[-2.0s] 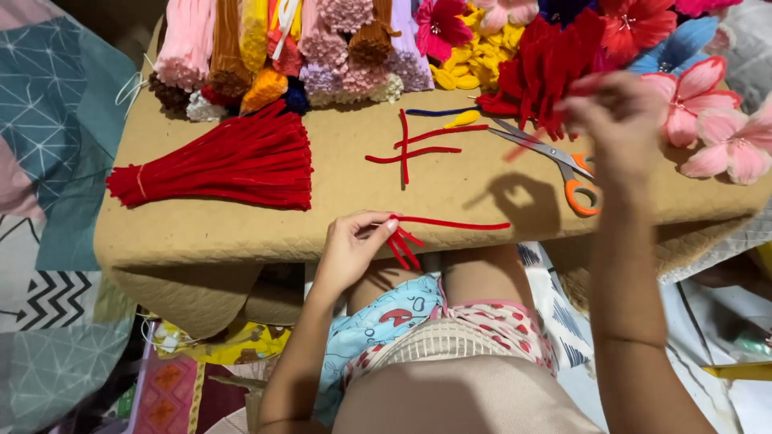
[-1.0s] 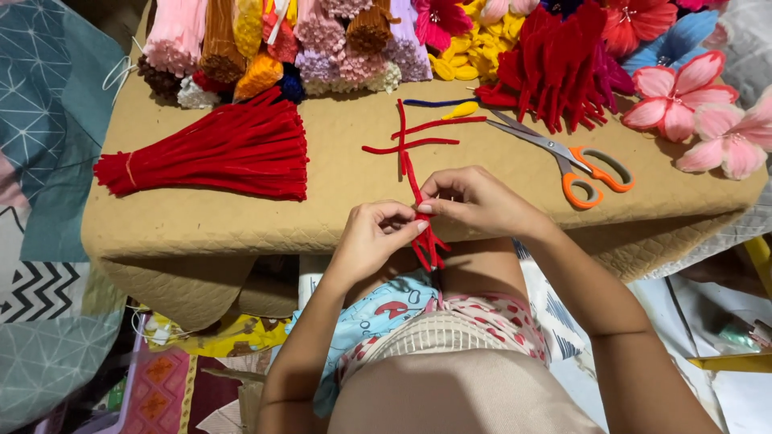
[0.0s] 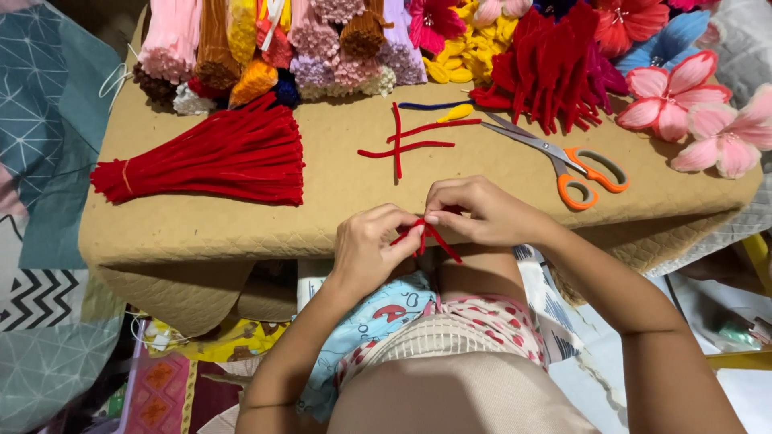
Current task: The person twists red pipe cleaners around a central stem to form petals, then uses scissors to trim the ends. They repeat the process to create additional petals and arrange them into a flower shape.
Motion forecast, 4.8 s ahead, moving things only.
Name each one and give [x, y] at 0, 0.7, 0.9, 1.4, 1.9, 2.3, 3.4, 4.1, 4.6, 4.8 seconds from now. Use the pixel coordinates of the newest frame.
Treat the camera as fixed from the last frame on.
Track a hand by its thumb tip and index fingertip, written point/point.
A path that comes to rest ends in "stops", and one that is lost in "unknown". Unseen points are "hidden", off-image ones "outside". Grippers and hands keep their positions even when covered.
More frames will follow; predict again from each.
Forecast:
short red pipe cleaner piece: [435, 235] [423, 202] [418, 197] hidden hidden hidden hidden hidden hidden hidden
left hand: [419, 229]/[419, 227] [420, 222]/[420, 219] [416, 218]/[416, 218] [417, 217]/[417, 216] [413, 211]/[413, 207] [409, 211]/[409, 207] [415, 214]/[414, 201] [412, 223]/[412, 218] stops
right hand: [426, 218]/[433, 223] [425, 206]/[431, 211] [424, 204]/[426, 204] [425, 204]/[427, 203] [429, 221]/[437, 200] [429, 207]/[424, 196] [424, 219]/[421, 214] [429, 212]/[425, 208] [427, 211]/[424, 204] [425, 217]/[424, 212]

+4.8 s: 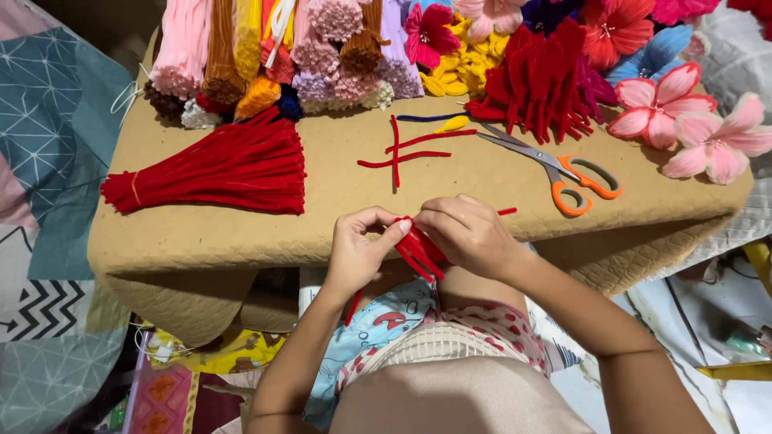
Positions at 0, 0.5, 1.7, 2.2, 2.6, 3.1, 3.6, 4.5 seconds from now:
red pipe cleaner petal on a long stem: [415, 241] [411, 239] [381, 252] [410, 260] [409, 311] [397, 329] [413, 299] [397, 244]
short red pipe cleaner piece: [396, 151] [396, 151] [394, 158] [407, 176] [424, 214] [436, 238] [433, 217] [428, 190]
left hand: [410, 226]/[410, 222] [410, 231]/[407, 221] [378, 242]/[377, 233] [408, 250]/[407, 240] [412, 294]/[411, 290] [400, 313]/[406, 310] [413, 282]/[410, 282] [394, 235]/[390, 232]
right hand: [420, 224]/[420, 220] [422, 223]/[416, 219] [394, 155]/[407, 157] [404, 188]/[400, 170] [433, 172]/[422, 163] [456, 200]/[446, 189] [447, 194]/[436, 180] [457, 161]/[455, 166]

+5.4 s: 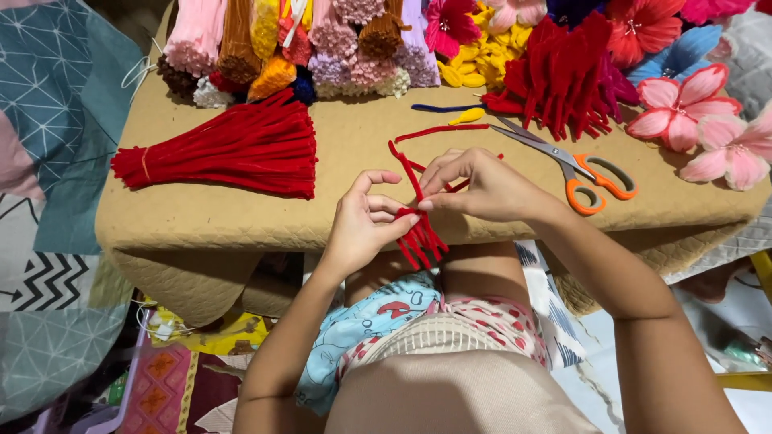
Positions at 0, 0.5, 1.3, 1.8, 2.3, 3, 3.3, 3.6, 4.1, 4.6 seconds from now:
red pipe cleaner petal on a long stem: [416, 233] [415, 229] [414, 216] [404, 223] [404, 224] [401, 216] [402, 220] [398, 211] [412, 218] [423, 206]
short red pipe cleaner piece: [419, 195] [419, 204] [416, 190] [405, 192] [430, 226] [413, 197] [403, 191] [398, 183] hidden hidden
left hand: [416, 224]/[399, 181] [411, 219]/[397, 166] [419, 207]/[377, 148] [408, 214]/[371, 151] [411, 227]/[379, 147] [407, 218]/[377, 142] [402, 212]/[364, 147] [401, 210]/[358, 137] [408, 213]/[365, 135] [391, 232]/[386, 195]
right hand: [424, 210]/[420, 206] [423, 211]/[418, 207] [415, 198]/[412, 190] [428, 199]/[415, 194] [420, 210]/[426, 216] [418, 200]/[422, 200] [417, 201]/[412, 194] [417, 194]/[415, 192] [422, 208]/[426, 202] [438, 190]/[446, 193]

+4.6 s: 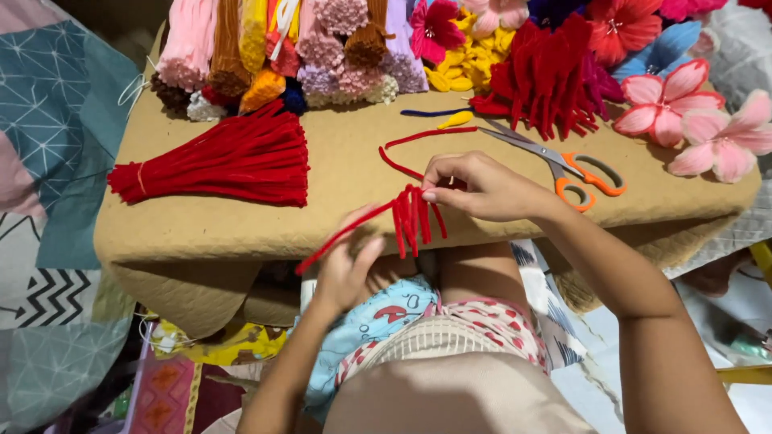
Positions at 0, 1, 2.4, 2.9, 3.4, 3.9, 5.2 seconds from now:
red pipe cleaner petal on a long stem: [411, 212] [411, 245] [411, 233] [413, 220] [415, 231] [412, 234] [379, 207]
left hand: [382, 239]/[377, 202] [428, 255]/[456, 265] [423, 249]/[446, 259] [392, 224]/[397, 215] [433, 239]/[454, 226] [447, 241]/[455, 255] [412, 200]/[425, 182]
right hand: [426, 196]/[433, 199] [423, 218]/[399, 211] [400, 229]/[401, 222] [402, 217]/[403, 210] [405, 234]/[406, 226] [401, 236]/[401, 228] [430, 182]/[428, 172]

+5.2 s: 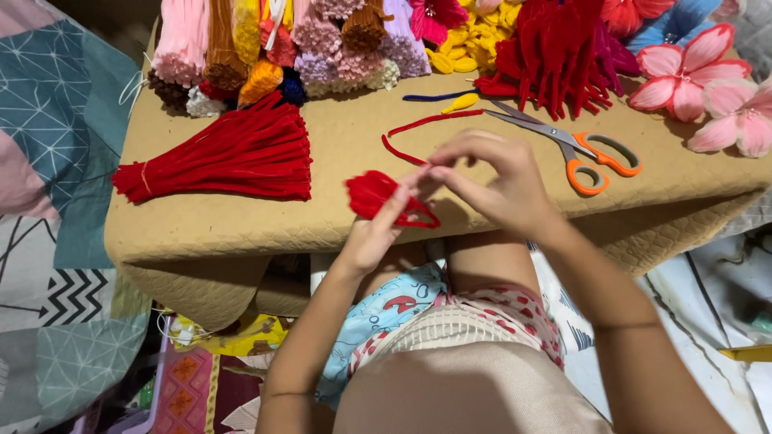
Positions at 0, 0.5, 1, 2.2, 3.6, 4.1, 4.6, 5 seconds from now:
red pipe cleaner petal on a long stem: [380, 198] [371, 212] [365, 211] [359, 215] [397, 216] [396, 231] [401, 240] [403, 251]
left hand: [413, 190]/[427, 170] [406, 200]/[415, 151] [389, 194]/[411, 151] [385, 195]/[401, 152] [401, 200]/[408, 204] [414, 223]/[419, 226] [418, 236]/[418, 239] [420, 253]/[415, 256]
right hand: [431, 171]/[428, 160] [412, 202]/[402, 202] [411, 206]/[400, 197] [399, 219]/[395, 198] [433, 197]/[429, 195] [430, 207]/[429, 210] [428, 223]/[429, 222] [457, 218]/[454, 218]

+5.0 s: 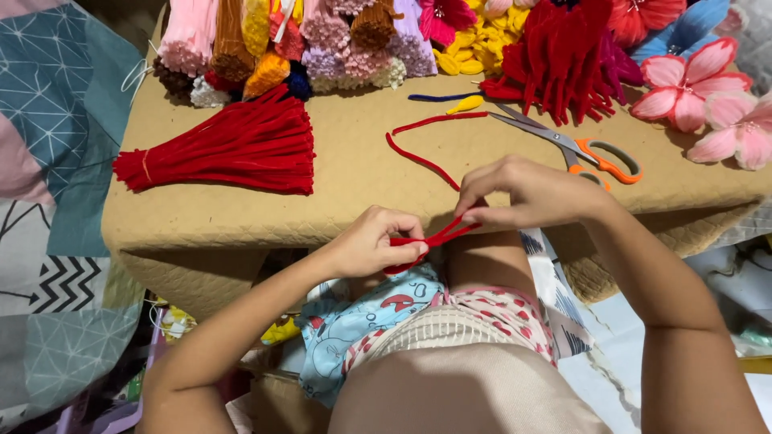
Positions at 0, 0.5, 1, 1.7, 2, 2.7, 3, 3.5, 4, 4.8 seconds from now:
red pipe cleaner petal on a long stem: [407, 251] [417, 195] [394, 195] [402, 215] [392, 220] [415, 193] [411, 150] [421, 163] [447, 165] [440, 189]
left hand: [423, 254]/[418, 257] [409, 202]/[402, 201] [405, 193]/[396, 197] [411, 198]/[411, 202] [412, 221]/[408, 220] [402, 189]/[397, 193] [438, 176]/[419, 162] [437, 162]/[426, 168] [444, 179]/[443, 192] [459, 204]/[453, 201]
right hand: [463, 220]/[459, 221] [428, 207]/[432, 202] [429, 193]/[429, 198] [425, 193]/[423, 189] [412, 206]/[416, 206] [418, 197]/[421, 192] [431, 185]/[429, 175] [430, 196]/[431, 199] [446, 188]/[444, 200] [443, 183]/[444, 184]

